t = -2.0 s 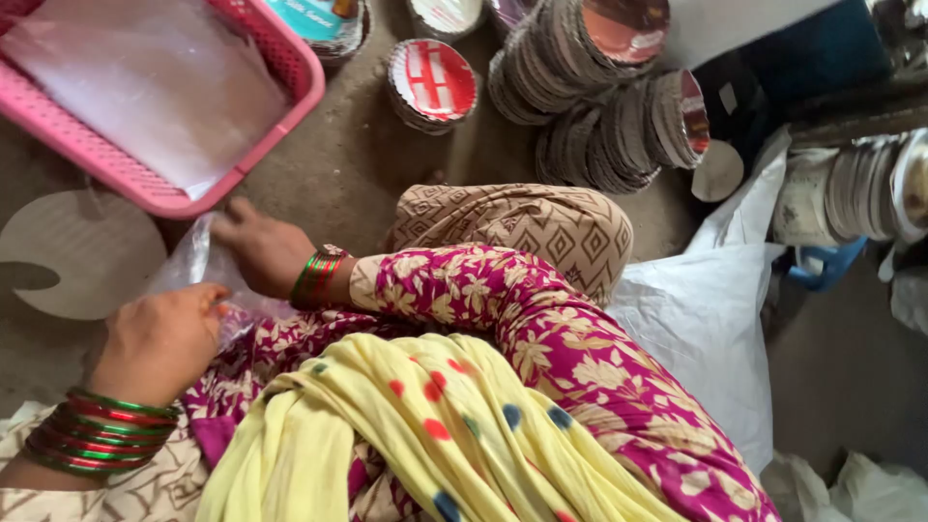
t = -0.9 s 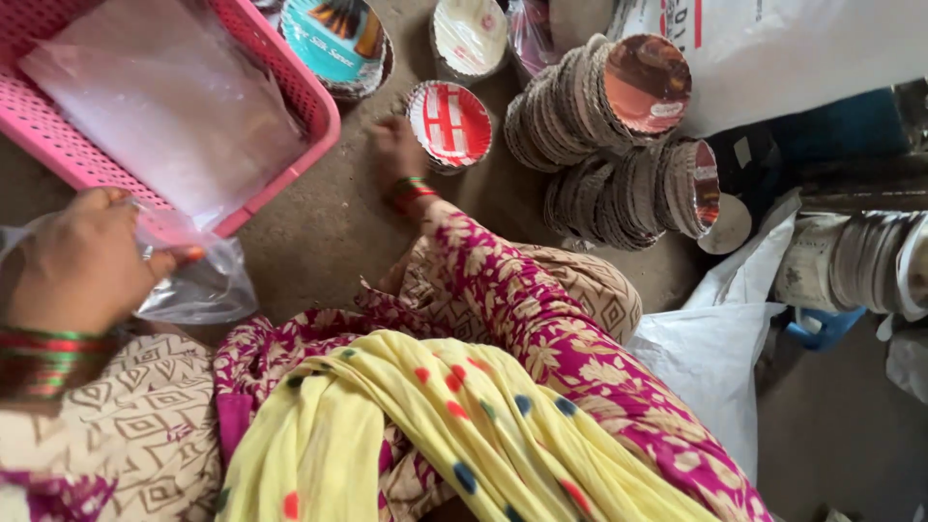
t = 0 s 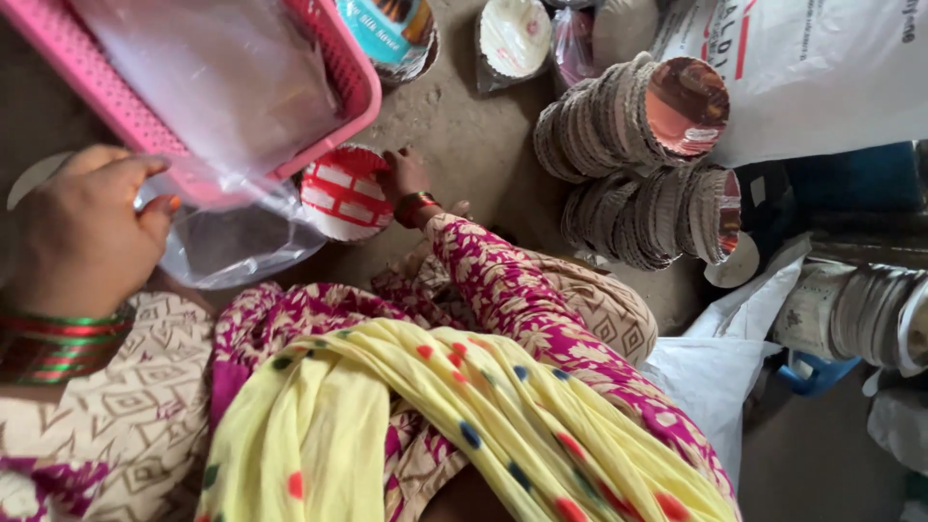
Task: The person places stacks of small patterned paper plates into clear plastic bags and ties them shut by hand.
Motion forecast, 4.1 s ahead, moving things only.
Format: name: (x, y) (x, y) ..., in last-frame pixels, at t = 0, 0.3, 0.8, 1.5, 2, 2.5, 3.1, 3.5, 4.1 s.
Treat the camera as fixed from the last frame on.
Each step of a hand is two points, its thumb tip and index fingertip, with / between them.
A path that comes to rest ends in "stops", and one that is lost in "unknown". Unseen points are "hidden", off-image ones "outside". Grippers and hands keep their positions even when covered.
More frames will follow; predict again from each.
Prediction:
clear plastic bag: (235, 229) (238, 248) (217, 252) (224, 272) (224, 251) (246, 257) (270, 264) (246, 258) (259, 252)
stack of red and white paper plates: (347, 191) (358, 195) (421, 170) (362, 198) (311, 200) (251, 209) (142, 198) (72, 205) (108, 195)
stack of pink patterned paper plates: hidden hidden (298, 223) (298, 223) (298, 223) (298, 223) (298, 223) (324, 218) (392, 191)
left hand: (161, 208)/(154, 173) (179, 232)/(168, 199) (163, 254)/(134, 199) (162, 265)/(157, 249) (253, 283)/(247, 229) (257, 280)/(230, 228) (153, 255)/(166, 253) (100, 248)/(111, 218) (121, 247)/(125, 218)
right hand: (369, 177)/(379, 155) (389, 170)/(396, 160) (416, 165)/(409, 156) (392, 174)/(394, 168) (320, 171)/(303, 152) (292, 179)/(282, 171) (396, 127)/(414, 126) (378, 174)/(396, 165) (405, 183)/(397, 170)

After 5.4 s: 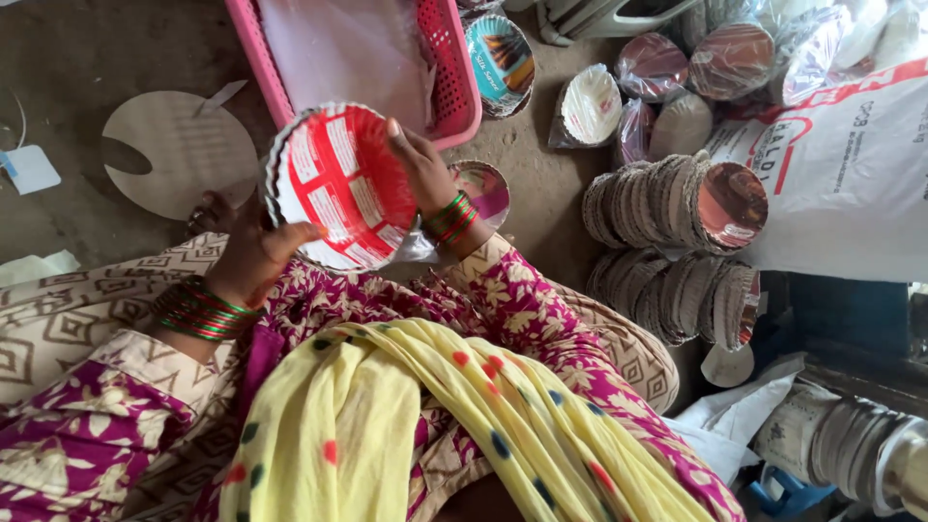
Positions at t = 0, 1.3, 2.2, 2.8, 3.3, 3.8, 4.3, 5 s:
clear plastic bag: (413, 246) (285, 218) (279, 182) (283, 182) (303, 185) (300, 151) (310, 190) (409, 179)
stack of red and white paper plates: (342, 187) (377, 241) (369, 240) (350, 193) (359, 198) (357, 162) (308, 194) (400, 208)
left hand: (315, 223)/(320, 201) (294, 202)/(291, 176) (282, 218)/(296, 194) (235, 177)/(232, 185) (272, 163)/(271, 166) (393, 281)/(386, 261) (225, 163)/(207, 152) (232, 61)/(271, 90)
right hand: (398, 125)/(377, 124) (395, 198)/(379, 169) (379, 221)/(363, 209) (385, 182)/(378, 178) (385, 188)/(377, 188) (395, 187)/(387, 180) (404, 190)/(411, 174) (560, 208)/(502, 39)

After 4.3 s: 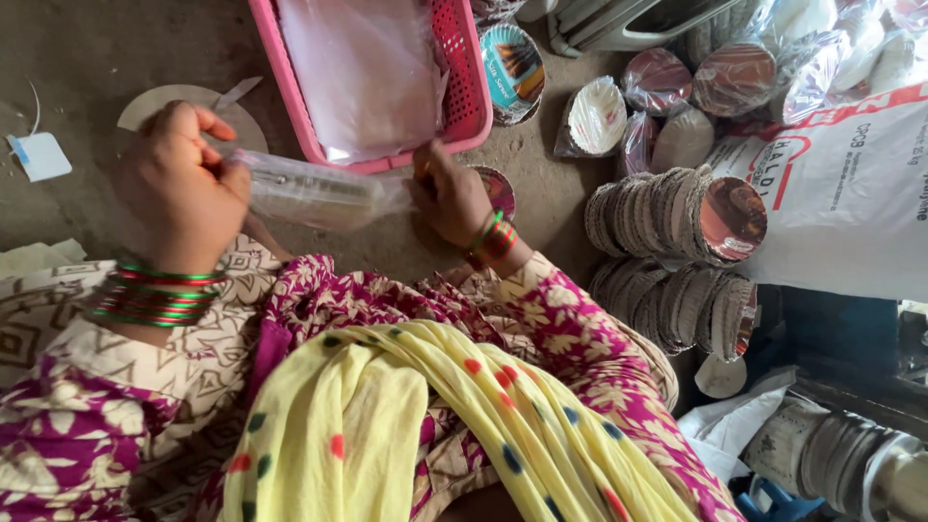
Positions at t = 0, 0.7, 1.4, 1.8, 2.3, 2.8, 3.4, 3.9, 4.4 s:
clear plastic bag: (322, 191) (428, 186) (446, 199) (423, 242) (382, 219) (359, 237) (399, 192) (420, 177) (320, 86)
stack of red and white paper plates: (319, 196) (419, 214) (437, 214) (426, 251) (383, 225) (361, 245) (398, 200) (421, 181) (312, 82)
left hand: (240, 162)/(223, 152) (262, 66)/(296, 95) (436, 229)/(479, 204) (424, 229)/(423, 209) (345, 86)/(371, 130) (341, 77)/(358, 129) (383, 108)/(369, 80) (410, 182)/(378, 173) (349, 97)/(359, 101)
right hand: (414, 194)/(421, 178) (576, 218)/(522, 51) (469, 140)/(461, 133) (439, 141)/(423, 135) (444, 143)/(440, 147) (415, 222)/(396, 205) (455, 151)/(441, 159) (455, 141)/(442, 146) (396, 201)/(373, 181)

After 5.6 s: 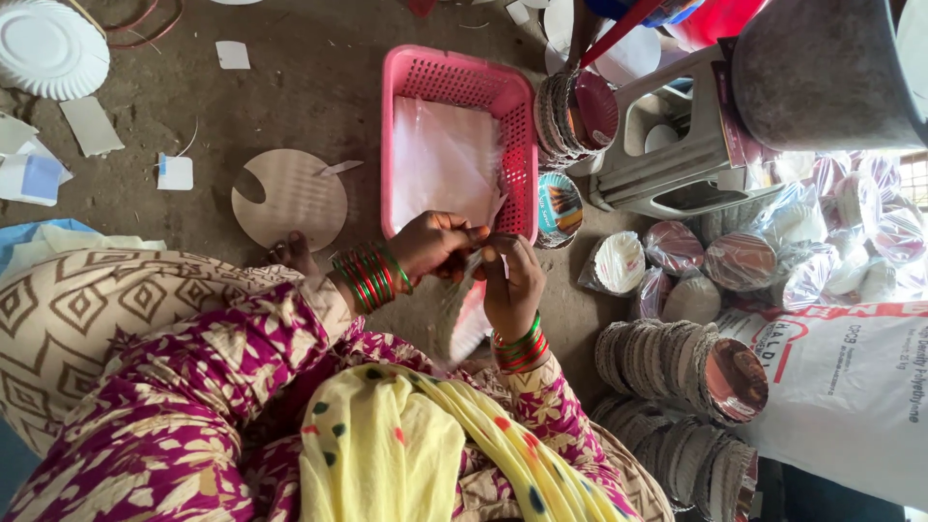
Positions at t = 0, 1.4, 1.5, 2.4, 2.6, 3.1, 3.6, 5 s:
clear plastic bag: (471, 307) (486, 275) (442, 280) (440, 276) (439, 271) (449, 303) (442, 301) (464, 289)
stack of red and white paper plates: (470, 319) (442, 287) (439, 284) (434, 286) (434, 278) (447, 306) (442, 301) (463, 293)
left hand: (485, 233)/(477, 252) (482, 244)/(475, 240) (477, 228)/(459, 232) (450, 224)/(447, 223) (439, 226)/(431, 223) (436, 253)/(436, 251) (449, 253)/(452, 250) (476, 262)/(481, 254)
right hand: (493, 246)/(486, 242) (513, 251)/(519, 231) (488, 255)/(489, 240) (450, 268)/(455, 272) (452, 275)/(456, 276) (465, 261)/(473, 261) (446, 266)/(442, 267) (503, 247)/(497, 245)

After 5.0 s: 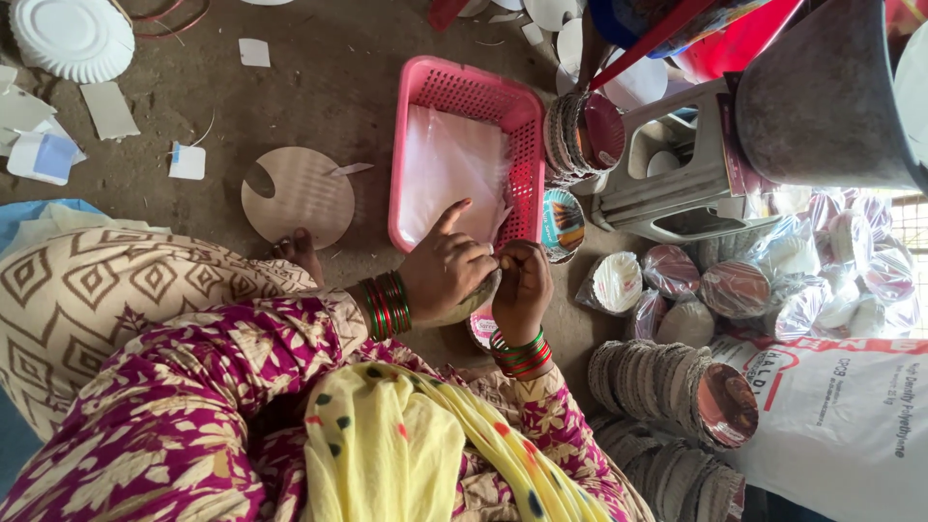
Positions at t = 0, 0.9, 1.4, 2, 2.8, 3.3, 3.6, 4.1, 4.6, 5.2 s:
clear plastic bag: (471, 294) (473, 286) (505, 284) (459, 279) (466, 262) (468, 246) (426, 274) (694, 199) hidden hidden
stack of red and white paper plates: (470, 299) (477, 296) (501, 288) (460, 282) (463, 267) (439, 274) (426, 278) (694, 199) hidden hidden
clear plastic bag: hidden hidden hidden hidden hidden hidden hidden hidden (452, 197) (454, 220)
left hand: (484, 269)/(490, 261) (502, 272)/(509, 260) (500, 267)/(513, 247) (496, 254)/(500, 256) (475, 264)/(477, 258) (469, 244)/(464, 233) (471, 326)/(475, 314) (346, 332)/(339, 309) (346, 328)/(344, 305) (396, 321)/(389, 302)
right hand: (512, 257)/(506, 254) (516, 257)/(511, 258) (522, 265)/(526, 255) (511, 260)/(510, 246) (484, 267)/(490, 269) (482, 265)/(480, 266) (464, 272)/(461, 235) (706, 208)/(707, 201) (427, 236)/(438, 230) (468, 252)/(466, 240)

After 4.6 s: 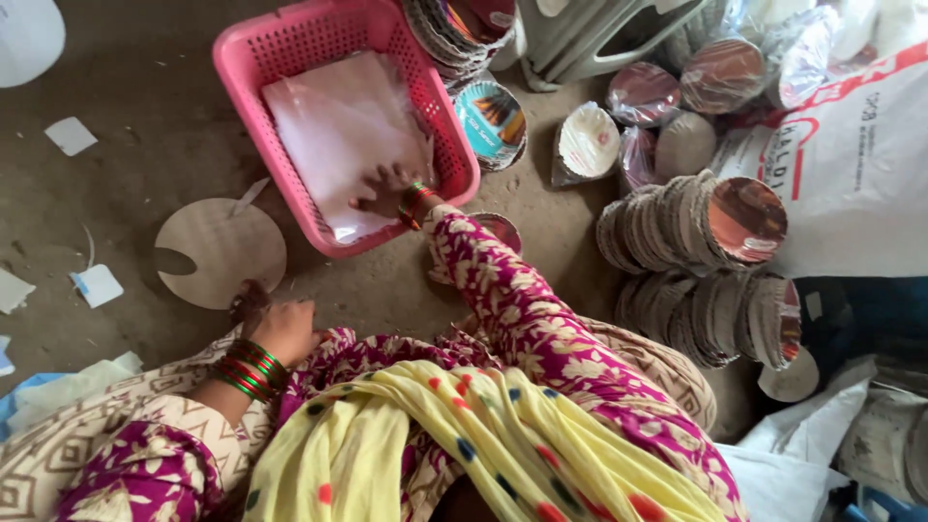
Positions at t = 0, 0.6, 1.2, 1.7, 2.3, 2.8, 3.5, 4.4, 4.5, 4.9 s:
stack of pink patterned paper plates: (494, 235) (494, 235) (494, 235) (494, 235) (494, 235) (494, 235) (444, 266) (359, 180) (366, 160) (348, 238)
clear plastic bag: (351, 145) (347, 180) (323, 219) (354, 212) (370, 222) (348, 236) (273, 167) (332, 147) (339, 149) (357, 226)
left hand: (322, 334)/(309, 316) (350, 312)/(336, 297) (317, 228)/(305, 234) (315, 241)/(294, 232) (358, 272)/(325, 236) (288, 232)/(270, 227) (302, 202)/(284, 151) (313, 218)/(306, 212) (365, 254)/(363, 251) (320, 215)/(319, 217)
right hand: (351, 200)/(362, 185) (382, 202)/(373, 190) (346, 221)/(341, 213) (398, 187)/(399, 186) (365, 226)/(371, 223) (486, 202)/(490, 178) (456, 234)/(419, 190) (409, 181)/(411, 167) (405, 182)/(406, 169) (398, 198)/(404, 196)

